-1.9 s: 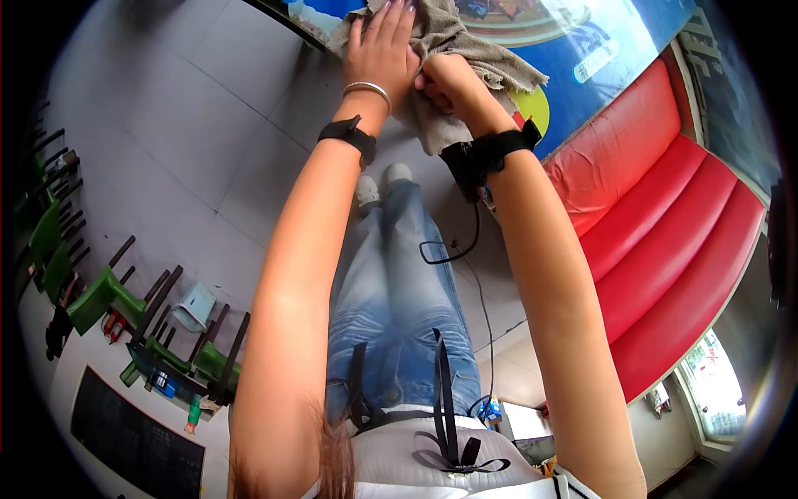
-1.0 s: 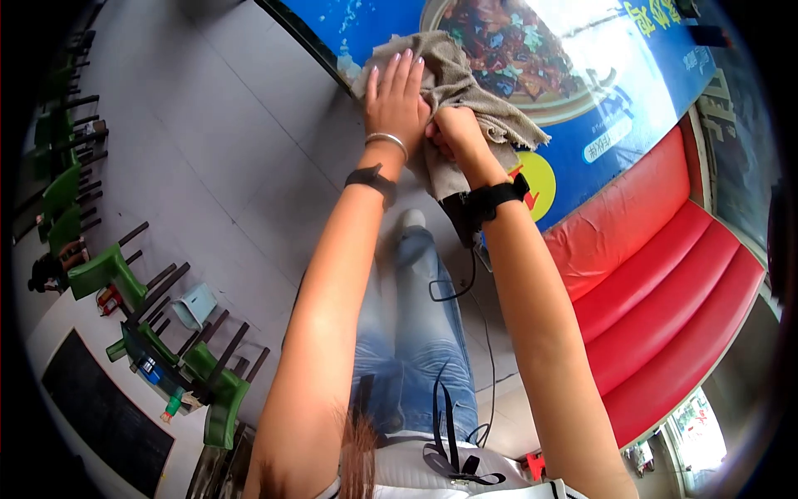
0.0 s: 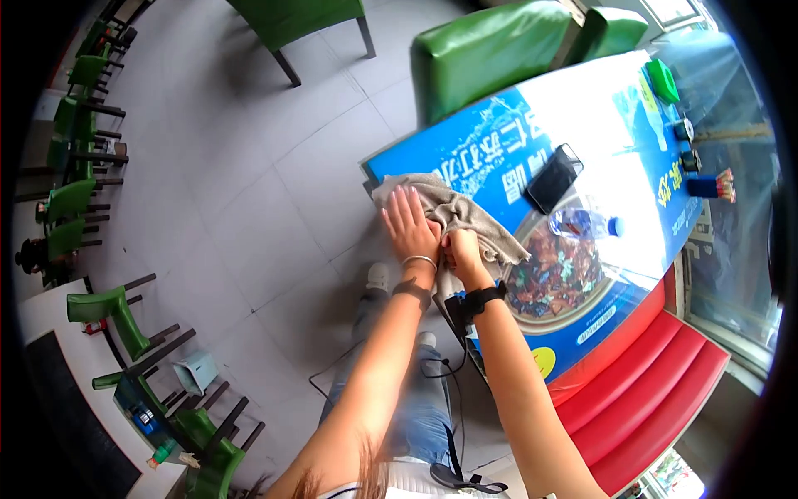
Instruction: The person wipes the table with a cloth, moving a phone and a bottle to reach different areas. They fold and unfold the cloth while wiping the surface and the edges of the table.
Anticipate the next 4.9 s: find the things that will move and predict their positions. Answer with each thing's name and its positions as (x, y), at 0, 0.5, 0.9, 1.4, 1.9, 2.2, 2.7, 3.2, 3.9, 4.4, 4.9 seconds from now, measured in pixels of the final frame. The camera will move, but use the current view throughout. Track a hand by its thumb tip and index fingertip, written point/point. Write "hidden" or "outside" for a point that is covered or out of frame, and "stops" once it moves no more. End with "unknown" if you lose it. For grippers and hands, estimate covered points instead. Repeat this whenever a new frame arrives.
grey-beige cloth: (451, 225) (428, 188) (447, 242) (524, 358) (535, 350) (555, 328) (584, 299) (606, 273) (617, 256) (548, 297) (500, 314)
left hand: (424, 215)/(409, 184) (405, 184)/(387, 154) (434, 250)/(422, 222) (517, 372)/(528, 352) (522, 357)/(543, 341) (548, 329)/(567, 311) (575, 292)/(592, 274) (596, 261)/(609, 242) (612, 237)/(623, 217) (534, 297)/(546, 274) (467, 306)/(468, 273)
right hand: (443, 233)/(437, 234) (426, 197)/(422, 202) (446, 270)/(444, 278) (513, 388)/(511, 393) (522, 370)/(518, 374) (544, 344)/(539, 346) (574, 308)/(572, 310) (599, 274)/(597, 276) (616, 256)/(620, 265) (536, 310)/(534, 319) (486, 332)/(501, 314)

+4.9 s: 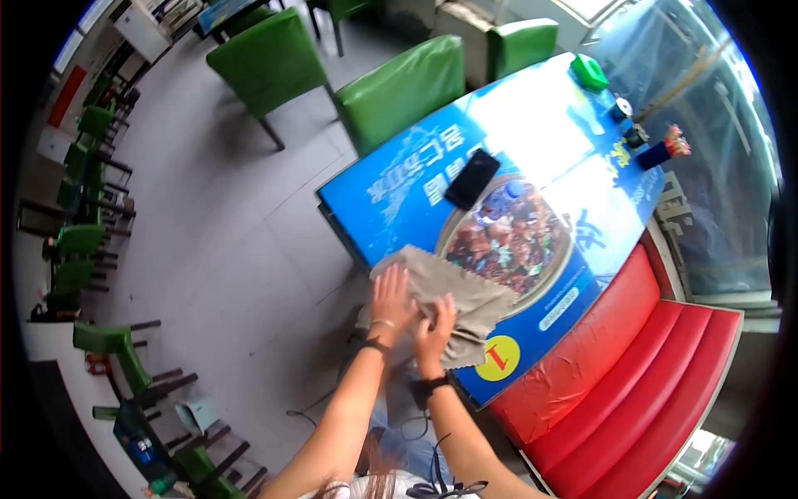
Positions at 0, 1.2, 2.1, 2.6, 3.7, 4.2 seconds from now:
grey-beige cloth: (439, 299) (408, 202) (422, 197) (389, 216) (438, 156) (446, 150)
left hand: (410, 298)/(404, 267) (393, 193)/(395, 166) (412, 181)/(430, 159) (363, 205)/(385, 187) (426, 146)/(437, 126) (449, 148)/(454, 129)
right hand: (427, 316)/(437, 298) (404, 202)/(427, 189) (417, 190)/(439, 183) (365, 203)/(390, 202) (441, 158)/(462, 152) (452, 150)/(471, 147)

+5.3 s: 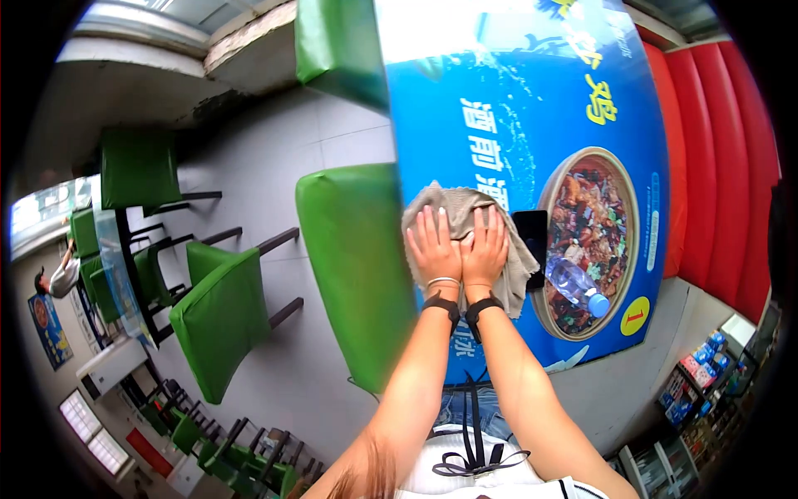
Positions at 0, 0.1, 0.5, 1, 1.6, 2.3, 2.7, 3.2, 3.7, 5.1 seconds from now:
grey-beige cloth: (468, 240) (467, 237) (469, 239) (476, 307) (477, 313) (462, 221) (460, 213) (463, 218) (496, 339) (587, 339)
left hand: (459, 230)/(439, 207) (456, 230)/(438, 206) (452, 225)/(436, 203) (457, 299)/(447, 276) (452, 299)/(446, 271) (426, 189)/(406, 159) (422, 178)/(397, 151) (424, 183)/(406, 155) (467, 341)/(463, 319) (467, 320)/(454, 303)
right hand: (472, 231)/(480, 206) (471, 230)/(480, 205) (472, 227)/(481, 205) (469, 325)/(472, 304) (467, 321)/(478, 297) (449, 222)/(457, 195) (445, 212)/(453, 185) (446, 216)/(461, 190) (489, 352)/(501, 335) (594, 343)/(611, 338)

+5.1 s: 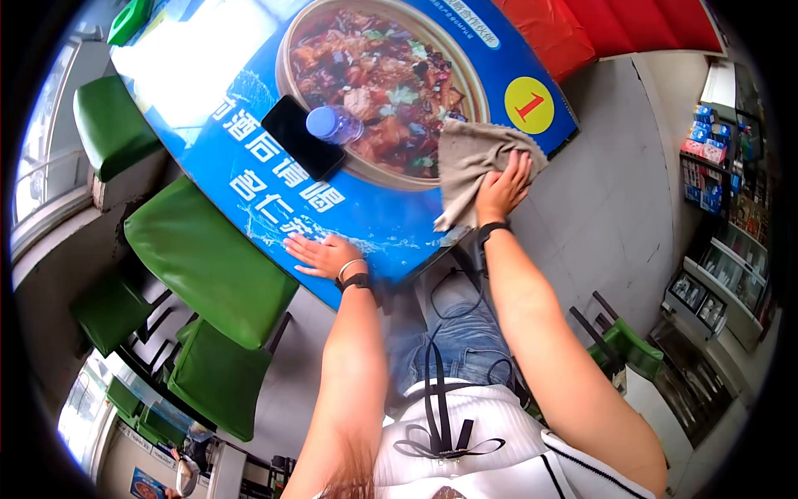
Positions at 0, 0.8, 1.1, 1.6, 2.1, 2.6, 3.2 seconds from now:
grey-beige cloth: (484, 168) (403, 225) (403, 223) (391, 277) (359, 290) (323, 295) (337, 304)
left hand: (322, 237)/(292, 231) (323, 239)/(290, 233) (324, 238)/(289, 234) (322, 231)/(288, 232) (339, 277)/(338, 265) (338, 318)/(338, 303) (343, 305)/(342, 293)
right hand: (499, 168)/(516, 147) (389, 270)/(375, 250) (404, 274)/(383, 255) (404, 296)/(381, 297) (369, 305)/(361, 289) (334, 312)/(336, 310) (323, 298)/(325, 293)

